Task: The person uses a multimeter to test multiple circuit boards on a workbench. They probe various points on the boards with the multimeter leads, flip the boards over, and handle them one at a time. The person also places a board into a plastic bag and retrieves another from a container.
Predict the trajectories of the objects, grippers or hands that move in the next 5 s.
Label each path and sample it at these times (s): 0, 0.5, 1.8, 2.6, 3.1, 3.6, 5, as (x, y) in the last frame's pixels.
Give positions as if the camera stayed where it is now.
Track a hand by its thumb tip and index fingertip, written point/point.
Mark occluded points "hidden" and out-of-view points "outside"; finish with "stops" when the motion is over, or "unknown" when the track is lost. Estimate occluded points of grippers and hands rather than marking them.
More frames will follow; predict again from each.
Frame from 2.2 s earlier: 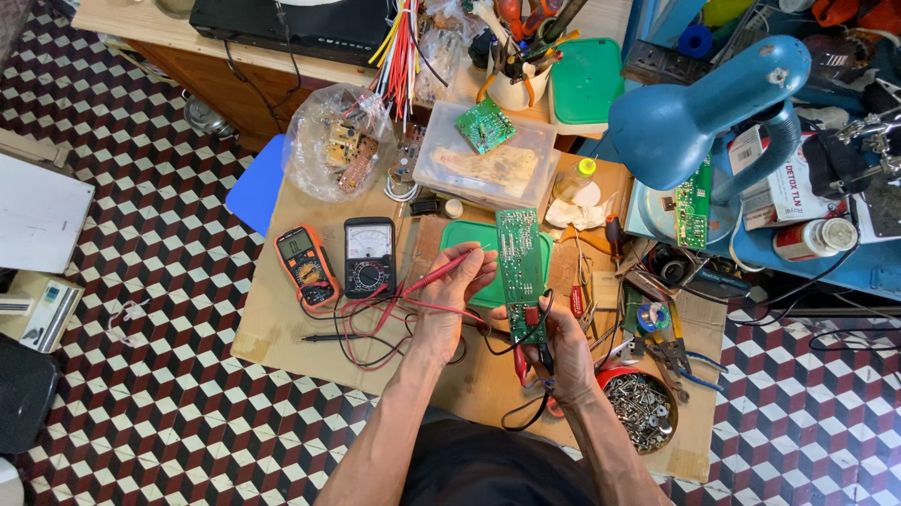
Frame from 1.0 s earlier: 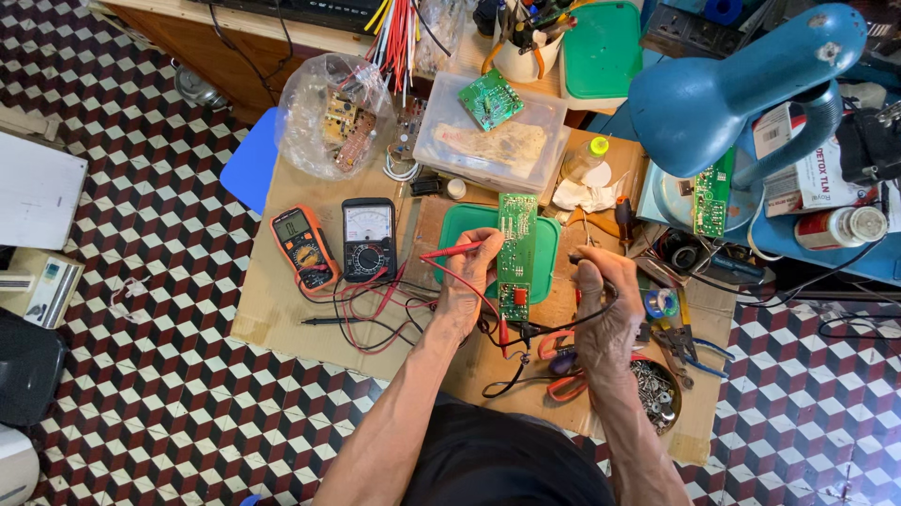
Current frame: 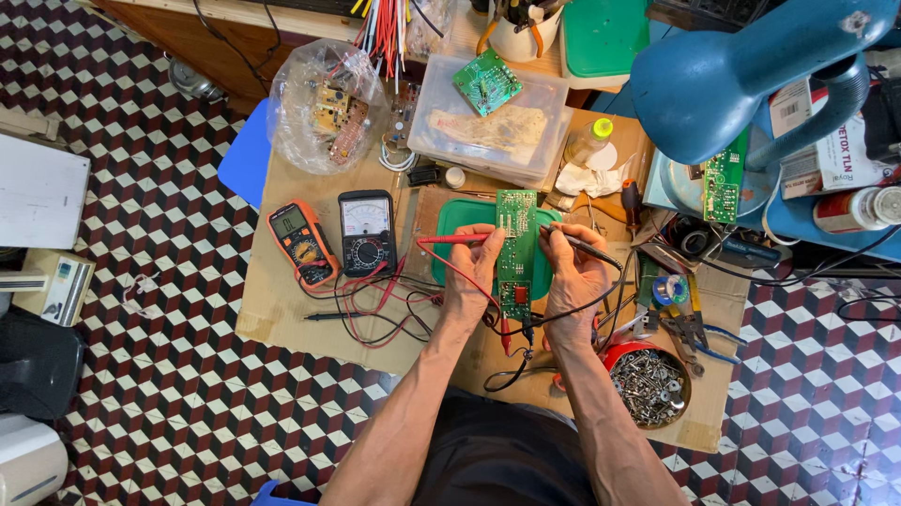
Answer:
black multimeter probe: (580, 246) (573, 246) (565, 255) stops
right hand: (559, 234)/(565, 228) (541, 236)/(548, 230) (534, 245)/(540, 237) (535, 247)/(541, 238) (536, 248)/(542, 240) (535, 248)/(541, 240) (530, 245)/(534, 237)

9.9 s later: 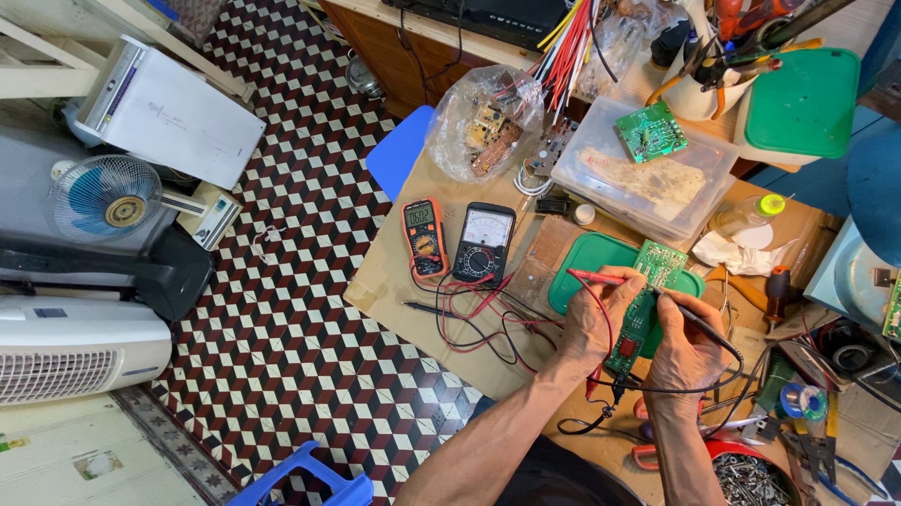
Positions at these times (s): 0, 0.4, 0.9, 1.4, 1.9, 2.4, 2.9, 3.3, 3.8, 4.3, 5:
long green and orange circuit board: (639, 306) (640, 306) (640, 306) (636, 306) (639, 302) (636, 305) (636, 305) (636, 305) (637, 303) (629, 269) (591, 260)
red multimeter probe: (601, 277) (602, 276) (602, 277) (589, 276) (587, 270) (556, 260) (515, 298) stops
black multimeter probe: (697, 320) (698, 321) (698, 322) (689, 322) (692, 316) (694, 318) (694, 317) (701, 316) (706, 318) (664, 417) (629, 389)
left hand: (637, 282)/(637, 281) (637, 283)/(636, 279) (637, 283)/(638, 280) (630, 278)/(635, 277) (628, 274)/(628, 275) (586, 257)/(598, 259) (472, 294)/(479, 251) (609, 304)/(606, 291) (620, 304)/(626, 293) (608, 277)/(624, 267) (586, 264)/(615, 252)
right hand: (667, 302)/(675, 298) (667, 301)/(675, 297) (668, 302)/(675, 297) (662, 302)/(670, 296) (662, 295)/(667, 290) (664, 297)/(669, 290) (661, 298)/(664, 292) (668, 295)/(673, 291) (679, 298)/(687, 292) (642, 393)/(652, 377) (645, 465)/(649, 422)

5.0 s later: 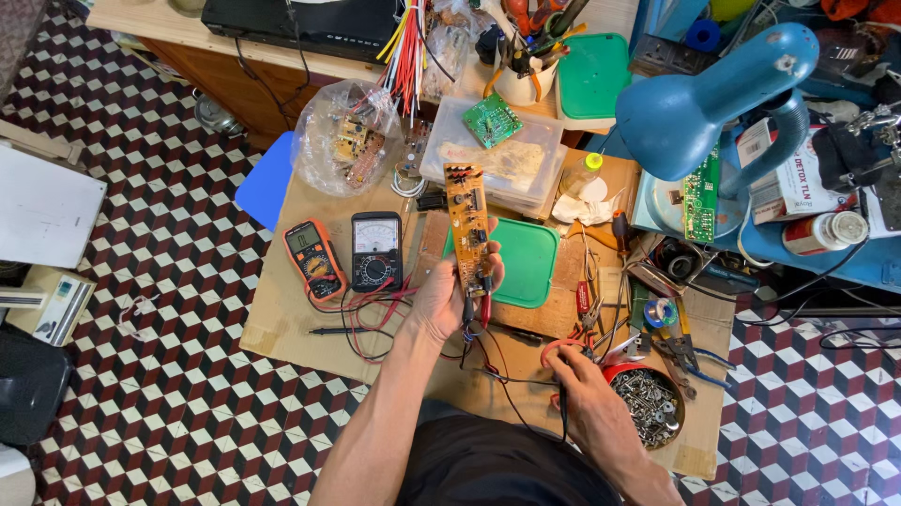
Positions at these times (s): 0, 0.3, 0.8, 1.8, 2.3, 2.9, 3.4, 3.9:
long green and orange circuit board: (469, 232) (481, 236) (490, 243) (503, 246) stops
left hand: (466, 237)/(489, 222) (481, 247)/(502, 234) (489, 254)/(508, 243) (495, 256)/(514, 253) (494, 258)/(506, 248) (497, 253)/(511, 251) (496, 258)/(509, 251) (507, 260)/(510, 271)
right hand: (555, 398)/(549, 360) (562, 352)/(559, 323) (526, 304)/(524, 283) (506, 294)/(517, 256) (510, 290)/(517, 254) (509, 291)/(520, 255) (507, 292)/(516, 256) (501, 299)/(515, 261)

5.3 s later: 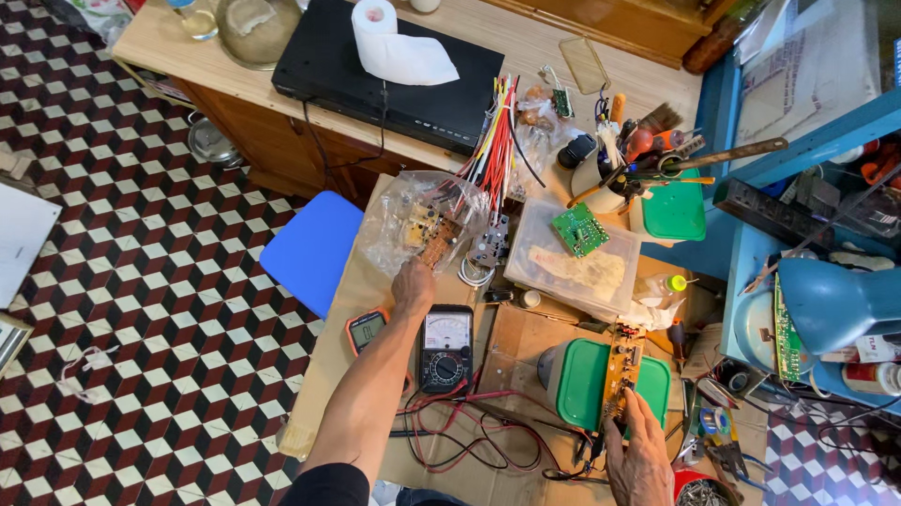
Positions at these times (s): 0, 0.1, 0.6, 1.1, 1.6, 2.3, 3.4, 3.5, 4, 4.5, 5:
clear plastic bag of circuit boards: (424, 226) (427, 226) (422, 224) (422, 224) (425, 222) (431, 222) (458, 234) (472, 234) (519, 418) outside outside
left hand: (427, 267)/(420, 264) (425, 266)/(415, 267) (430, 266)/(422, 266) (439, 268)/(426, 265) (441, 269)/(432, 262) (403, 250)/(404, 256) (428, 211)/(435, 178) (434, 215)/(444, 182) (475, 407)/(500, 367) outside/(483, 505) outside/(498, 502)
right hand: (609, 425)/(633, 391) (610, 427)/(633, 391) (609, 423)/(633, 388) (608, 420)/(633, 387) (613, 420)/(636, 386) (621, 421)/(644, 388) (552, 367)/(559, 332) (556, 363)/(558, 332) (485, 403)/(485, 372) (470, 463)/(479, 401) (500, 499)/(496, 463)

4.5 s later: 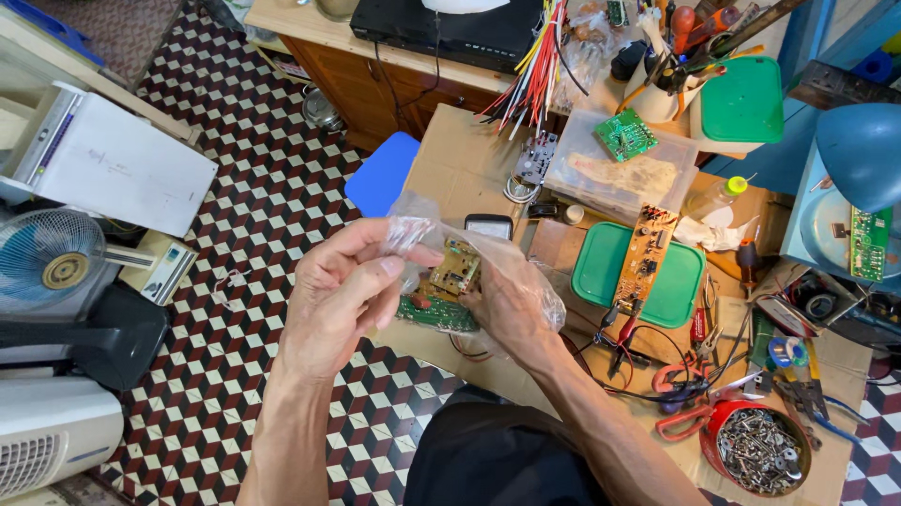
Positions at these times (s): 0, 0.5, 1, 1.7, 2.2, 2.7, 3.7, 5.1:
clear plastic bag of circuit boards: (465, 278) (482, 310) (514, 338) (537, 372) (548, 369) (551, 379) (554, 364) (563, 360)
left hand: (393, 260)/(414, 229) (420, 284)/(439, 252) (465, 315)/(485, 278) (502, 350)/(504, 317) (507, 335)/(521, 304) (496, 368)/(515, 336) (502, 342)/(523, 309) (525, 336)/(542, 298)
right hand: (462, 297)/(472, 240) (486, 331)/(484, 297) (503, 362)/(509, 344) (549, 402)/(545, 381) (551, 397)/(547, 390) (549, 405)/(557, 368) (548, 377)/(556, 344) (567, 378)/(573, 337)

